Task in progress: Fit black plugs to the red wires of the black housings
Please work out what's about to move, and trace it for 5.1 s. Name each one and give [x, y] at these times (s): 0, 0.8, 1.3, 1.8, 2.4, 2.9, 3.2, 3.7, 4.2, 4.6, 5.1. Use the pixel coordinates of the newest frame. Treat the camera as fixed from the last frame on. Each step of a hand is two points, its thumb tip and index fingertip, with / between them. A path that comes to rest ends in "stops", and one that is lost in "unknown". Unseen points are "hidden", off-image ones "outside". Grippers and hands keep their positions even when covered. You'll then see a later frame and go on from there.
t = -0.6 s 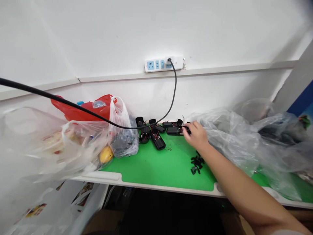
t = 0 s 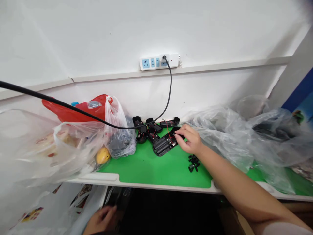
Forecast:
black housing with red wires: [166, 143] [176, 141] [171, 137] [172, 137] [166, 133] [165, 136] [166, 137] stops
small black plug: hidden hidden hidden hidden hidden hidden hidden hidden hidden [183, 156] [176, 135]
left hand: [120, 202]/[118, 216] [182, 137]/[178, 130] [179, 138]/[176, 129] [176, 134]/[174, 130] [170, 131]/[169, 129] [171, 131]/[170, 130] [171, 132]/[172, 133] stops
right hand: [177, 137]/[174, 134] [180, 133]/[176, 129] [176, 134]/[172, 131] [183, 124]/[182, 126] [172, 149]/[168, 147] [182, 135]/[182, 139] [192, 162]/[187, 159] [195, 172]/[189, 169] [191, 161]/[185, 162] [185, 163]/[184, 164] [176, 136]/[177, 138]

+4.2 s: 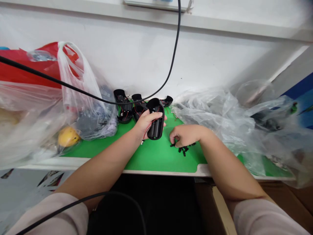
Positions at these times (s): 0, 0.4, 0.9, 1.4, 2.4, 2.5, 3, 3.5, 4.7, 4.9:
black housing with red wires: [156, 119] [155, 120] [155, 122] [157, 122] [156, 123] [156, 123] [155, 122] [154, 121] [153, 122] [157, 127]
small black plug: hidden [172, 141] [167, 118] [165, 116] [164, 118] [164, 118] [163, 117] [162, 117] hidden hidden
left hand: [164, 115]/[161, 113] [163, 115]/[160, 114] [163, 115]/[159, 114] [164, 115]/[159, 114] [163, 118]/[157, 110] [164, 118]/[157, 110] [163, 117]/[156, 111] [162, 117]/[156, 109] [161, 118]/[155, 111] [165, 121]/[161, 115]
right hand: [179, 147]/[173, 147] [173, 149]/[171, 149] [168, 120]/[168, 121] [166, 119]/[163, 120] [165, 119]/[166, 117] [165, 118]/[166, 117] [164, 117]/[165, 117] [163, 118]/[163, 119] [160, 124]/[157, 124] [170, 110]/[163, 109]

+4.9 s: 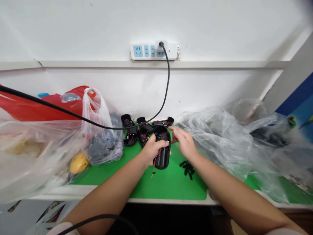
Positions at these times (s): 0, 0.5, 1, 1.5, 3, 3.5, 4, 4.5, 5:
black housing with red wires: [162, 148] [168, 148] [170, 143] [172, 146] hidden hidden hidden hidden hidden
black housing with red wires: [143, 136] [143, 136] [143, 136] [143, 136] [158, 133] [166, 125] [167, 132] [165, 134] [158, 133]
left hand: [169, 142]/[164, 137] [178, 157]/[177, 143] [179, 153]/[176, 142] [180, 159]/[174, 144] [113, 214]/outside [162, 122]/[159, 117] [167, 135]/[167, 123] [165, 131]/[163, 123] [160, 130]/[161, 126]
right hand: [173, 131]/[167, 131] [177, 129]/[168, 127] [175, 132]/[167, 127] [185, 128]/[167, 125] [164, 138]/[166, 137] [165, 139]/[167, 138] [174, 132]/[181, 121] [186, 125]/[181, 122] [169, 148]/[161, 144]

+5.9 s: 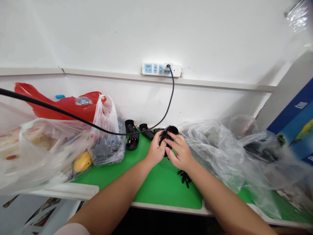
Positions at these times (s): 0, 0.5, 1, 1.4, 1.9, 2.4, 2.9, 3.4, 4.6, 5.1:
black housing with red wires: [167, 138] [160, 137] [157, 135] [152, 133] [155, 135] [154, 136] [163, 144] stops
left hand: [167, 140]/[166, 132] [161, 135]/[160, 132] [162, 133]/[158, 130] [157, 130]/[152, 129] [160, 132]/[155, 130] [159, 132]/[156, 131] [168, 141]/[168, 141] [168, 142]/[168, 140] [169, 140]/[165, 136] [169, 139]/[163, 135]
right hand: [168, 150]/[164, 141] [173, 153]/[163, 147] [175, 151]/[166, 144] [170, 150]/[165, 145] [174, 145]/[170, 143] [167, 160]/[163, 156] [184, 172]/[184, 170] [182, 170]/[181, 171] [174, 142]/[176, 139] [173, 144]/[176, 142]

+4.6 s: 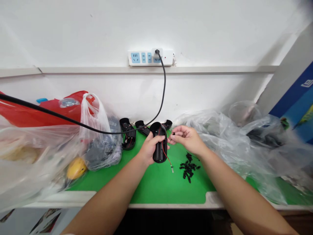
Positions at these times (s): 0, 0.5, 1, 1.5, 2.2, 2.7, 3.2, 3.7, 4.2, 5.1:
black housing with red wires: [159, 142] [159, 141] [159, 141] [160, 142] [161, 143] [161, 143] [158, 142] [159, 144] [163, 146] [170, 141]
small black plug: [174, 134] [171, 137] [169, 140] [168, 139] [168, 138] [167, 138] hidden hidden hidden hidden
left hand: [165, 137]/[161, 132] [166, 136]/[160, 132] [166, 136]/[159, 131] [166, 138]/[159, 130] [167, 139]/[160, 128] [166, 139]/[160, 127] [164, 138]/[159, 129] [166, 140]/[161, 130] [168, 141]/[165, 136] [179, 151]/[178, 141]
right hand: [171, 138]/[173, 134] [170, 141]/[173, 137] [170, 140]/[170, 135] [169, 139]/[169, 136] [169, 139]/[169, 137] [167, 139]/[168, 138] [165, 140]/[165, 147] [167, 145]/[162, 143] [174, 131]/[168, 131] [176, 134]/[166, 126]

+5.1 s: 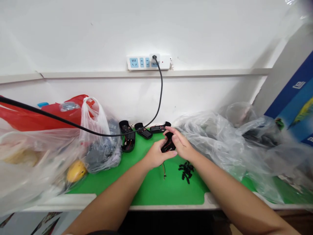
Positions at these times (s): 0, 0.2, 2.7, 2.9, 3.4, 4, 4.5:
black housing with red wires: [160, 128] [160, 128] [157, 143] [156, 147] [145, 132] [149, 132] [149, 135]
right hand: [174, 136]/[165, 128] [180, 134]/[165, 129] [168, 128]/[161, 129] [164, 134]/[157, 133] [154, 149]/[157, 156] [154, 148]/[154, 150] [159, 146]/[160, 151]

